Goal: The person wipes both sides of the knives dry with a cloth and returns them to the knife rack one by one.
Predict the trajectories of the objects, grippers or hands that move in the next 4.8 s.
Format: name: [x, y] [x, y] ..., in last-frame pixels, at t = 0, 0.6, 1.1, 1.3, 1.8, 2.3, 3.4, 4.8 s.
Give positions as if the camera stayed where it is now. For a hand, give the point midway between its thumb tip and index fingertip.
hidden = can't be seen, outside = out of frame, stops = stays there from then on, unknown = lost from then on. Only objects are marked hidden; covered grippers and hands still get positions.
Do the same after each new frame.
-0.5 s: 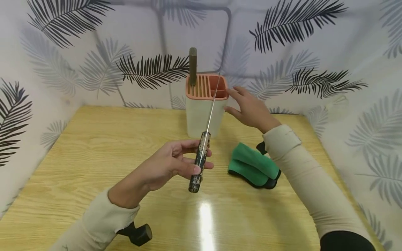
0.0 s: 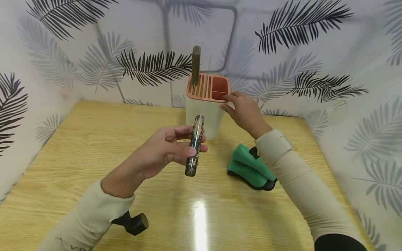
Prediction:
knife with dark patterned handle: [199, 124] [199, 117] [200, 104] [199, 96] [211, 62] [210, 42] [210, 59] hidden
left hand: [202, 141] [201, 132] [198, 112] [202, 96] [215, 67] [219, 44] [218, 57] unknown

